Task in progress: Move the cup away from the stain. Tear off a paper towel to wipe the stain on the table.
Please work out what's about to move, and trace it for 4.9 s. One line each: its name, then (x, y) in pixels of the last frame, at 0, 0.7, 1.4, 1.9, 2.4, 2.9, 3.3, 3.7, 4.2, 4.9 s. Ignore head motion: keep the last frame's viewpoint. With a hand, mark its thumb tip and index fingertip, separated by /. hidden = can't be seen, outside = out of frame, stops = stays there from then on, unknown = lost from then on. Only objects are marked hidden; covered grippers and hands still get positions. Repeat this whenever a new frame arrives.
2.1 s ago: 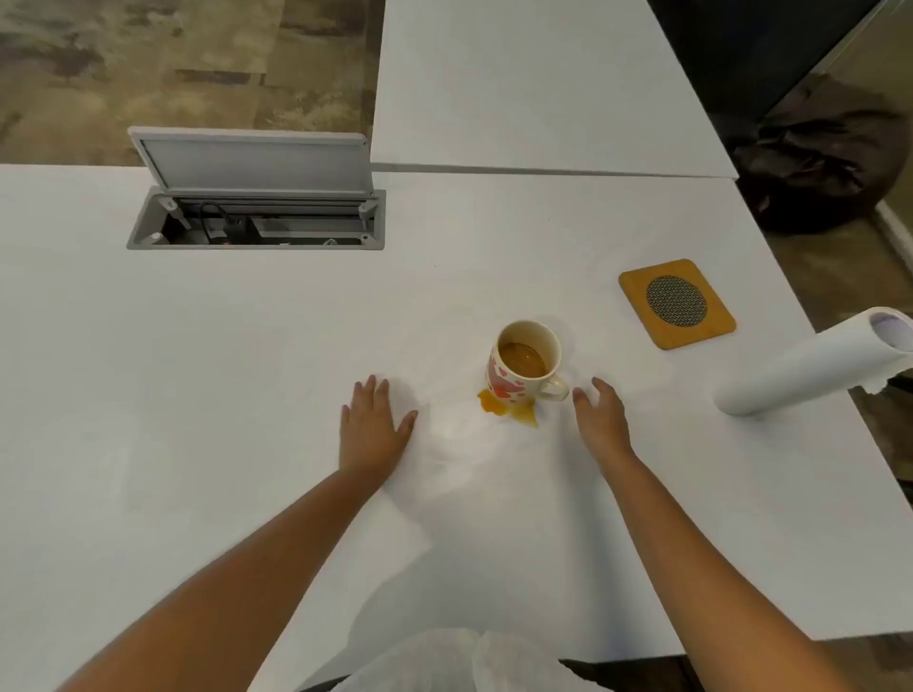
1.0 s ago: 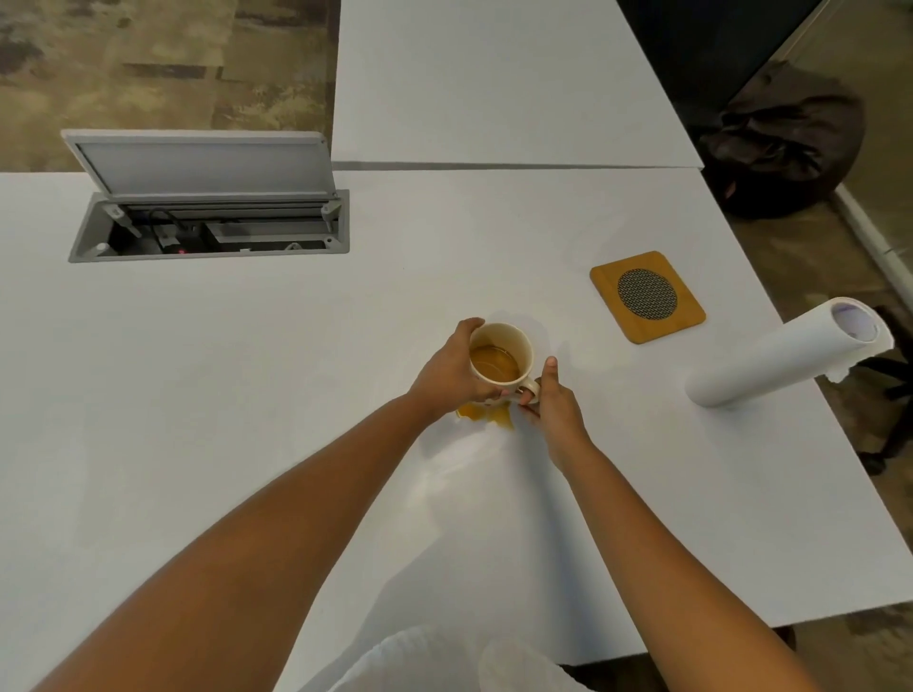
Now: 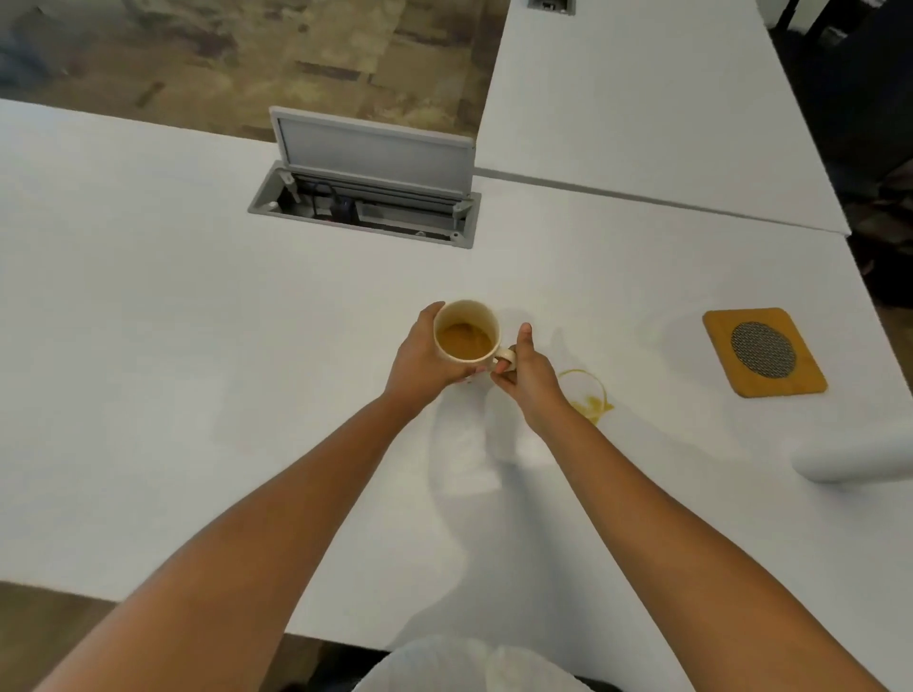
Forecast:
cream mug with pink pattern: (466, 338) (393, 355) stops
white paper towel roll: (859, 455) (859, 455) (859, 455) (859, 455) (859, 455) (850, 424) (749, 424) (720, 424) (690, 418) (693, 398)
white paper towel sheet: hidden hidden hidden hidden hidden hidden hidden (844, 445) (837, 457) (865, 440)
left hand: (492, 362)/(455, 306) (416, 374)/(379, 326) (467, 355)/(463, 306) (664, 386)/(676, 354) (796, 418)/(813, 377) (864, 422)/(853, 407) (842, 385)/(833, 372) (807, 391)/(822, 389) (778, 364)/(766, 361) (768, 347)/(778, 348)
right hand: (525, 326)/(506, 363) (448, 328)/(424, 371) (497, 342)/(495, 351) (706, 378)/(700, 371) outside outside (846, 412)/(876, 392) (885, 414)/(894, 400) outside outside

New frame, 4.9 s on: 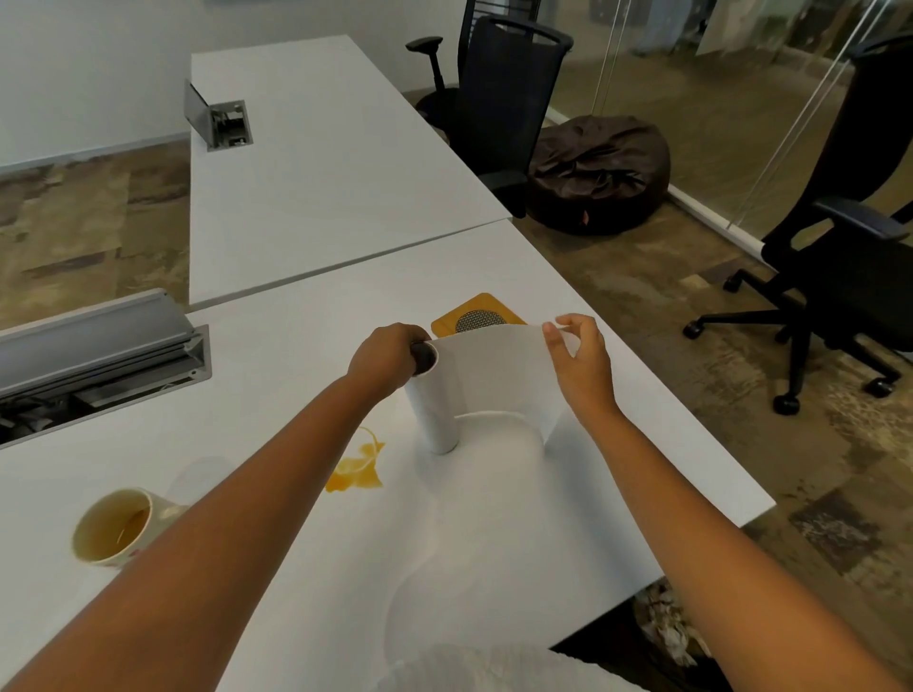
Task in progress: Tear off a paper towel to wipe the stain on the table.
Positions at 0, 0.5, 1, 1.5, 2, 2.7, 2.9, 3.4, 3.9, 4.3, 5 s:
white paper towel sheet: (502, 374) (499, 399) (489, 401) (497, 425) (487, 433) (492, 427) (502, 432) (511, 428) (535, 438) (549, 427) (472, 454)
left hand: (406, 347)/(426, 340) (445, 357)/(454, 343) (437, 359)/(439, 355) (436, 361)/(439, 356) (432, 363)/(439, 357) (431, 378)/(449, 364) (424, 375)/(440, 364) (410, 377)/(423, 360) (414, 365)/(414, 355) (412, 363)/(414, 355) (420, 355)/(424, 339)
right hand: (546, 323)/(557, 317) (473, 351)/(470, 340) (460, 357)/(459, 357) (456, 361)/(457, 360) (461, 366)/(462, 372) (487, 389)/(489, 386) (502, 389)/(506, 396) (526, 391)/(530, 395) (591, 395)/(594, 390) (629, 397)/(626, 387) (507, 479)/(489, 470)

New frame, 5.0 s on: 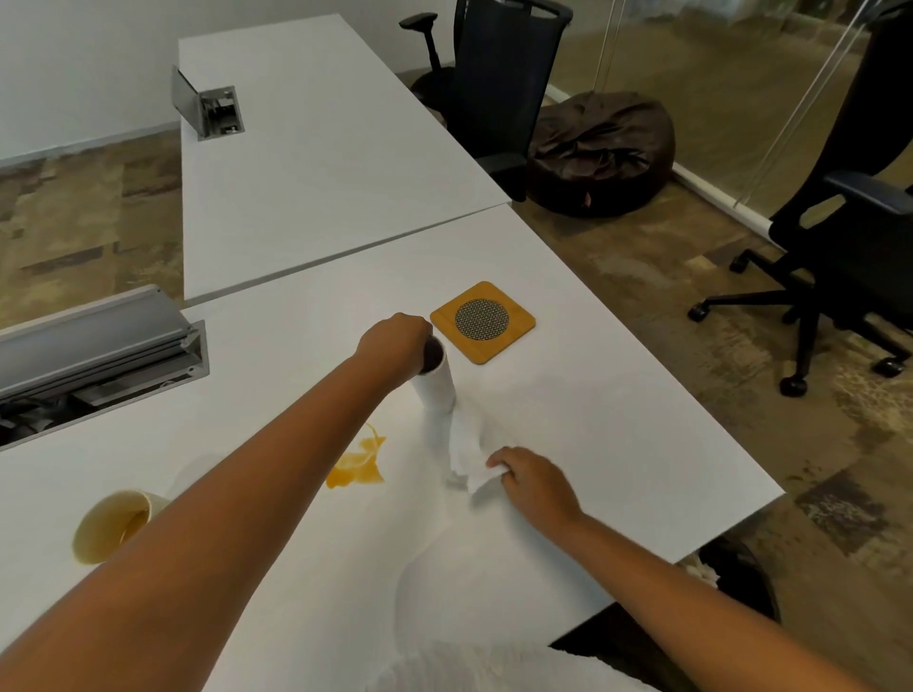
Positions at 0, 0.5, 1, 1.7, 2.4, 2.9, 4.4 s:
white paper towel roll: (434, 377) (458, 357) (555, 360) (592, 340) (589, 354) stops
white paper towel sheet: (472, 449) (484, 466) (484, 466) (499, 469) (501, 478) (455, 465) (365, 439)
left hand: (417, 349)/(421, 332) (446, 326)/(443, 314) (472, 351)/(460, 339) (459, 445)/(423, 418) (465, 449)/(430, 433) (433, 424)/(433, 426) (275, 546)/(279, 521)
right hand: (510, 473)/(491, 464) (479, 419)/(501, 369) (532, 365)/(567, 336) (558, 366)/(591, 349) (528, 443)/(565, 414) (461, 460)/(474, 428) (364, 434)/(385, 412)

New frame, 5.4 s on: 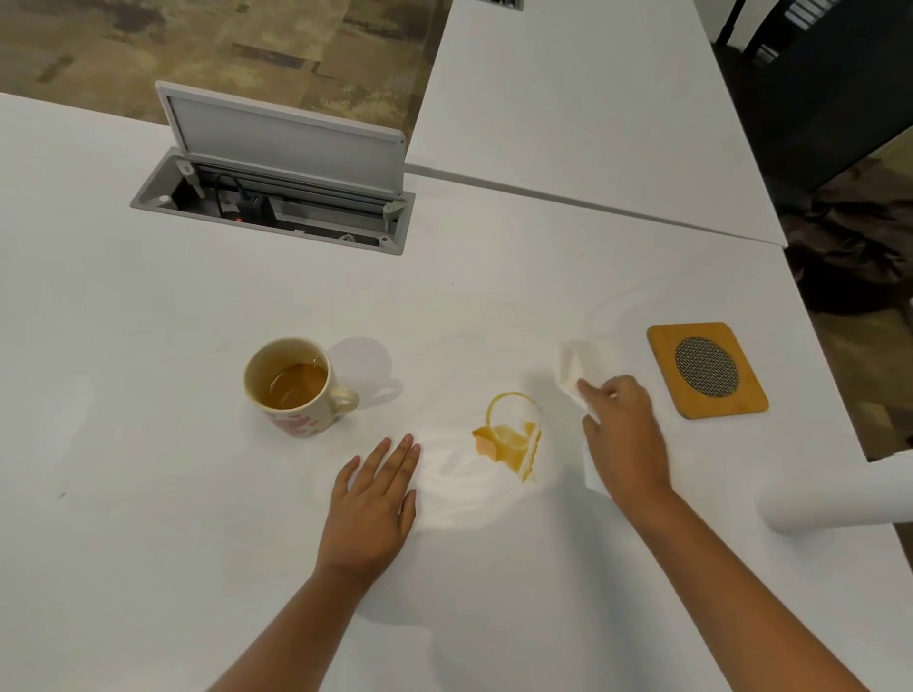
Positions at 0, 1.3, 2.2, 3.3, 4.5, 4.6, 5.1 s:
white paper towel sheet: (588, 407) (522, 465) (502, 470) (541, 468) (547, 458) (535, 460) (524, 453)
right hand: (592, 416)/(582, 382) (548, 478)/(541, 426) (451, 494)/(468, 461) (581, 537)/(541, 511) (490, 466)/(520, 413) (506, 480)/(514, 419) (620, 510)/(571, 467)

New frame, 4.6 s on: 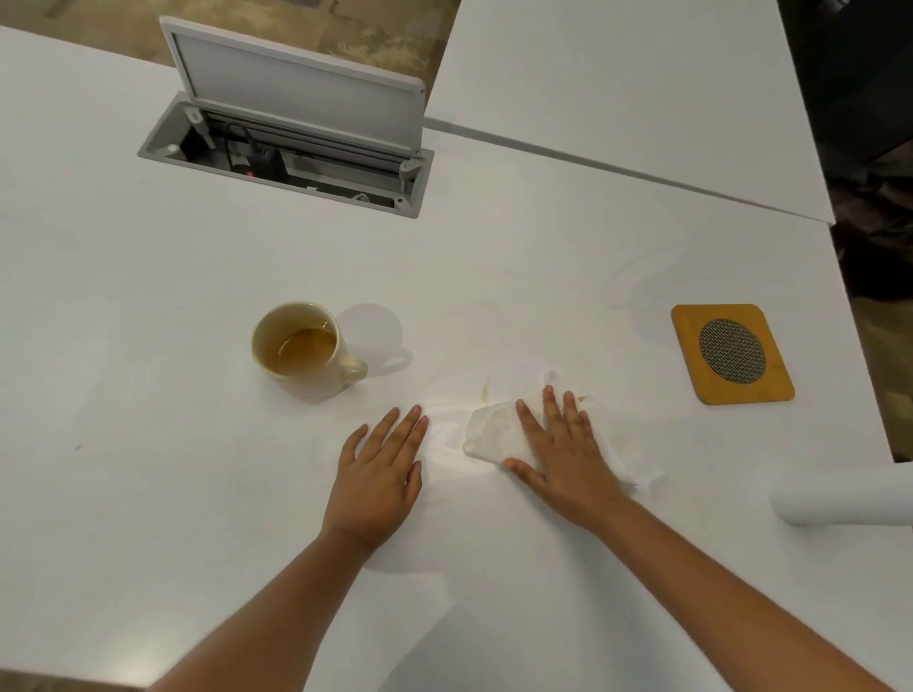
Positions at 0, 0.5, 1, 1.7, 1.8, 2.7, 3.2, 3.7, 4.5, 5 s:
white paper towel sheet: (545, 439) (534, 430) (507, 423) (478, 450) (451, 456) (414, 481) (419, 451) (489, 358) (387, 465) (587, 458)
left hand: (417, 451)/(416, 426) (416, 452)/(414, 426) (414, 457)/(415, 425) (322, 477)/(319, 437) (319, 477)/(319, 437) (319, 473)/(322, 441) (319, 474)/(321, 440) (319, 477)/(319, 439) (312, 483)/(319, 444) (307, 473)/(327, 432)
right hand: (514, 458)/(526, 396) (629, 492)/(581, 447) (512, 529)/(504, 484) (471, 450)/(489, 401) (447, 452)/(460, 405) (374, 410)/(374, 367) (394, 500)/(394, 454) (465, 356)/(468, 321) (369, 498)/(366, 470) (597, 518)/(597, 457)

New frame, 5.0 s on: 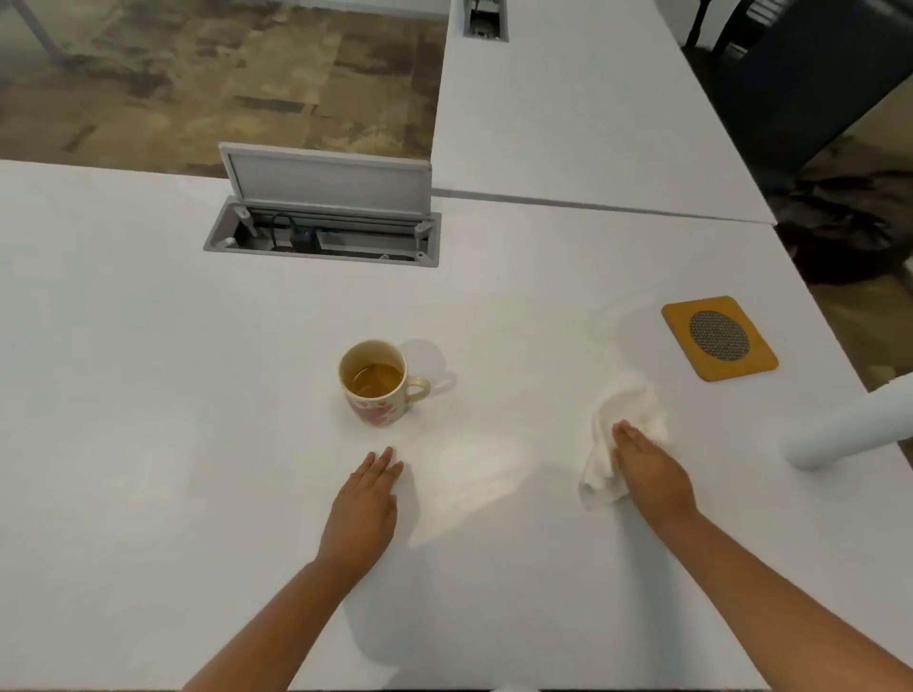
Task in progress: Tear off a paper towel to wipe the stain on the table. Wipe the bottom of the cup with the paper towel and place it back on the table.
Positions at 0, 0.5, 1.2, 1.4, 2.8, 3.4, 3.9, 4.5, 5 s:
cream mug with pink pattern: (375, 382) (375, 382) (375, 382) (375, 382) (375, 382) (375, 382) (375, 382) (383, 383) (435, 348)
white paper towel sheet: (619, 442) (585, 471) (515, 462) (520, 460) (487, 399) (533, 412) (555, 419) (570, 439) (531, 416)
left hand: (391, 482)/(399, 448) (428, 480)/(436, 450) (449, 423)/(444, 403) (487, 442)/(487, 421) (470, 383)/(461, 375) (514, 416)/(508, 412) (395, 384)/(329, 326) (409, 390)/(341, 325) (478, 350)/(393, 259)
right hand: (638, 493)/(628, 440) (588, 475)/(584, 493) (511, 451)/(514, 454) (513, 454)/(511, 449) (508, 424)/(511, 389) (532, 416)/(515, 404) (550, 426)/(544, 411) (567, 441)/(558, 426) (547, 421)/(543, 399)

